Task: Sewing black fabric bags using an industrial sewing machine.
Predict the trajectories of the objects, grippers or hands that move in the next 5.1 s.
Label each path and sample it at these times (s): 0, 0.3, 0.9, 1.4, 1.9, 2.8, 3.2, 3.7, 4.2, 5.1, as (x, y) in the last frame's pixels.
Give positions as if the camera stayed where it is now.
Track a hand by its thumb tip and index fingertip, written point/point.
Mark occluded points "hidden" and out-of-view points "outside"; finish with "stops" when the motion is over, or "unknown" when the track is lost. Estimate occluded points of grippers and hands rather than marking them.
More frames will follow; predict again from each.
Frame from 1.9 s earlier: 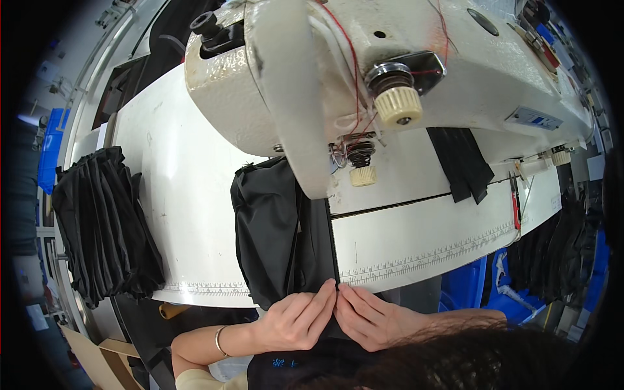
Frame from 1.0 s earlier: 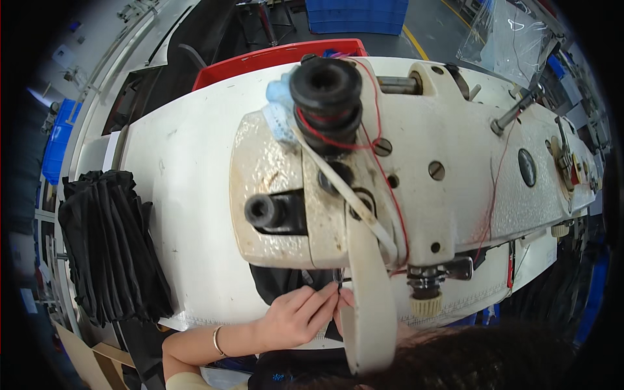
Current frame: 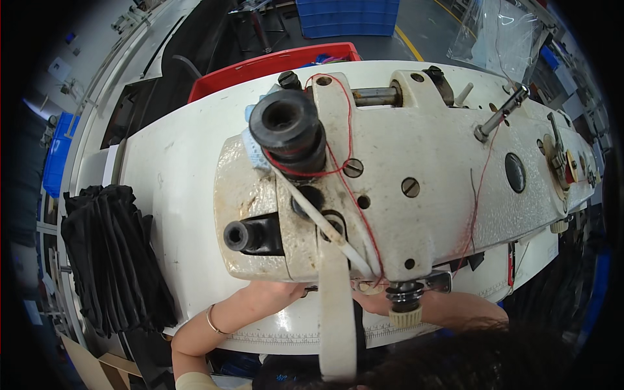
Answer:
black fabric bag: (241, 201) (241, 206) (241, 217) (243, 171) (230, 289) (216, 292) (214, 247) (212, 229) (229, 228) (242, 270)
black binding strip: (360, 327) (358, 327) (360, 344) (377, 320) (315, 326) (313, 313) (318, 293) (326, 299) (333, 290) (331, 333)
left hand: (299, 283)/(315, 263) (301, 283)/(317, 266) (302, 282)/(322, 264) (298, 238)/(305, 224) (270, 300)/(276, 294) (300, 295)/(302, 274) (297, 220)/(302, 201) (311, 202)/(318, 181) (232, 295)/(235, 275) (224, 327)/(239, 308)
right hand: (359, 291)/(358, 286) (361, 291)/(358, 288) (358, 277)/(356, 269) (350, 262)/(337, 246) (320, 337)/(320, 327) (333, 327)/(317, 323) (336, 278)/(320, 263) (347, 294)/(326, 279) (337, 378)/(323, 367) (282, 305)/(268, 304)

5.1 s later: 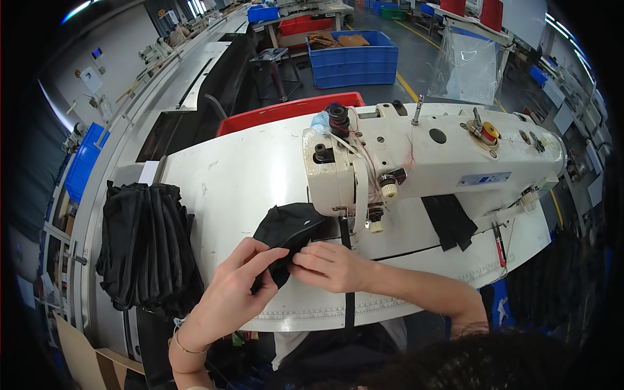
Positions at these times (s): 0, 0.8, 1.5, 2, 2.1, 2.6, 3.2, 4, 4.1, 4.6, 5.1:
black fabric bag: (285, 234) (275, 233) (271, 241) (251, 246) (252, 246) (251, 262) (251, 264) (262, 252) (257, 237) (261, 234) (271, 225)
black binding strip: (349, 297) (349, 278) (342, 289) (336, 324) (336, 321) hidden hidden (345, 301) (343, 301) (343, 291) (344, 283)
left hand: (265, 275)/(283, 252) (302, 271)/(306, 251) (319, 253)/(328, 235) (318, 270)/(327, 254) (316, 272)/(326, 258) (326, 277)/(330, 257) (327, 270)/(331, 255) (329, 266)/(340, 248) (324, 266)/(335, 246) (328, 259)/(339, 246) (328, 248)/(336, 235)
right hand: (309, 275)/(299, 269) (333, 274)/(334, 261) (352, 286)/(347, 262) (362, 285)/(359, 281) (371, 288)/(367, 284) (365, 286)/(361, 280) (359, 283)/(355, 277) (360, 276)/(353, 263) (355, 277)/(357, 273) (364, 273)/(350, 262) (359, 260)/(345, 249)

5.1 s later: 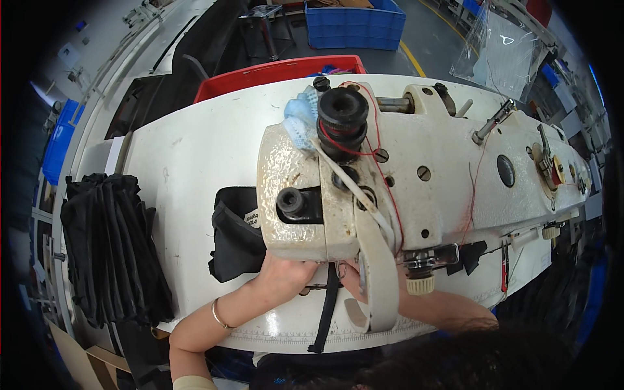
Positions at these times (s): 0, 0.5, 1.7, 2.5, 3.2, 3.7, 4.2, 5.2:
black fabric bag: (239, 232) (245, 230) (246, 282) (285, 285) (277, 285) (291, 288) (288, 282) hidden
black binding strip: (329, 302) (326, 297) (327, 318) (336, 299) (334, 296) (340, 307) (339, 288) hidden
left hand: (310, 262)/(321, 247) (309, 271)/(315, 253) (318, 289)/(327, 278) (310, 361)/(310, 354) (291, 347)/(306, 339) (315, 352)/(331, 332) (318, 325)/(330, 308) (299, 298)/(315, 280)
right hand: (347, 274)/(332, 262) (371, 268)/(363, 257) (349, 299)/(344, 289) (353, 341)/(341, 330) (355, 345)/(347, 334) (358, 348)/(351, 335) (360, 329)/(347, 311) (358, 291)/(351, 285)

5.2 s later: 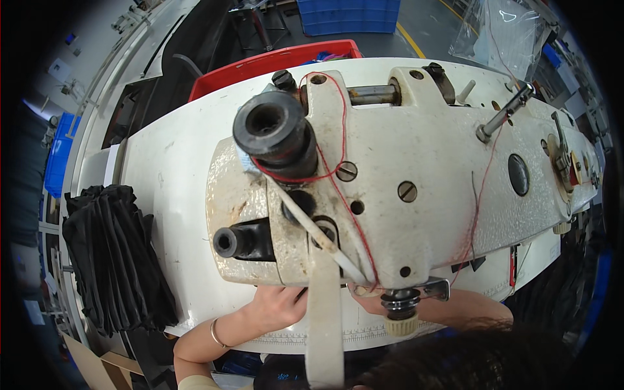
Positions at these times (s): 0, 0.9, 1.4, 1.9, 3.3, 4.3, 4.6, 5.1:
black fabric bag: hidden hidden (255, 274) (254, 269) (370, 362) hidden hidden hidden
left hand: (299, 298)/(314, 280) (301, 293)/(320, 275) (310, 285)/(323, 274) (310, 283)/(323, 270) outside (289, 337)/(292, 325) (110, 362)/(91, 353) (104, 315)/(72, 308)
right hand: (360, 289)/(352, 283) (353, 290)/(352, 287) (365, 273)/(365, 269) (364, 283)/(353, 277) (382, 352)/(378, 313) (502, 304)/(502, 309) (228, 359)/(197, 345) (90, 289)/(94, 287)

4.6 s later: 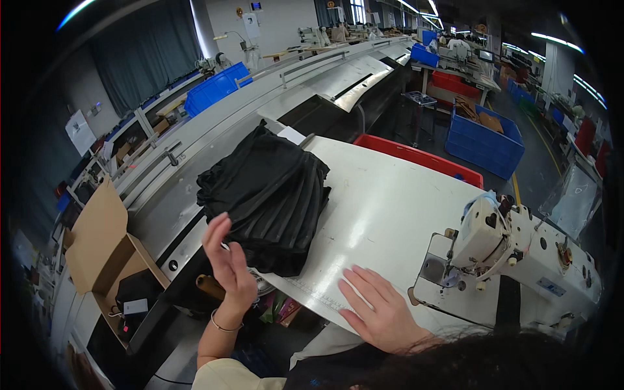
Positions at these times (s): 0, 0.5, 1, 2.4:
black fabric bag: (234, 166) (244, 170) (448, 107) (403, 293)
left hand: (232, 244)/(225, 220) (230, 216)/(216, 180) (238, 190)/(243, 184) (431, 258)/(438, 251)
right hand: (349, 314)/(348, 288) (247, 189)/(243, 192) (435, 125)/(437, 134) (410, 339)/(410, 315)

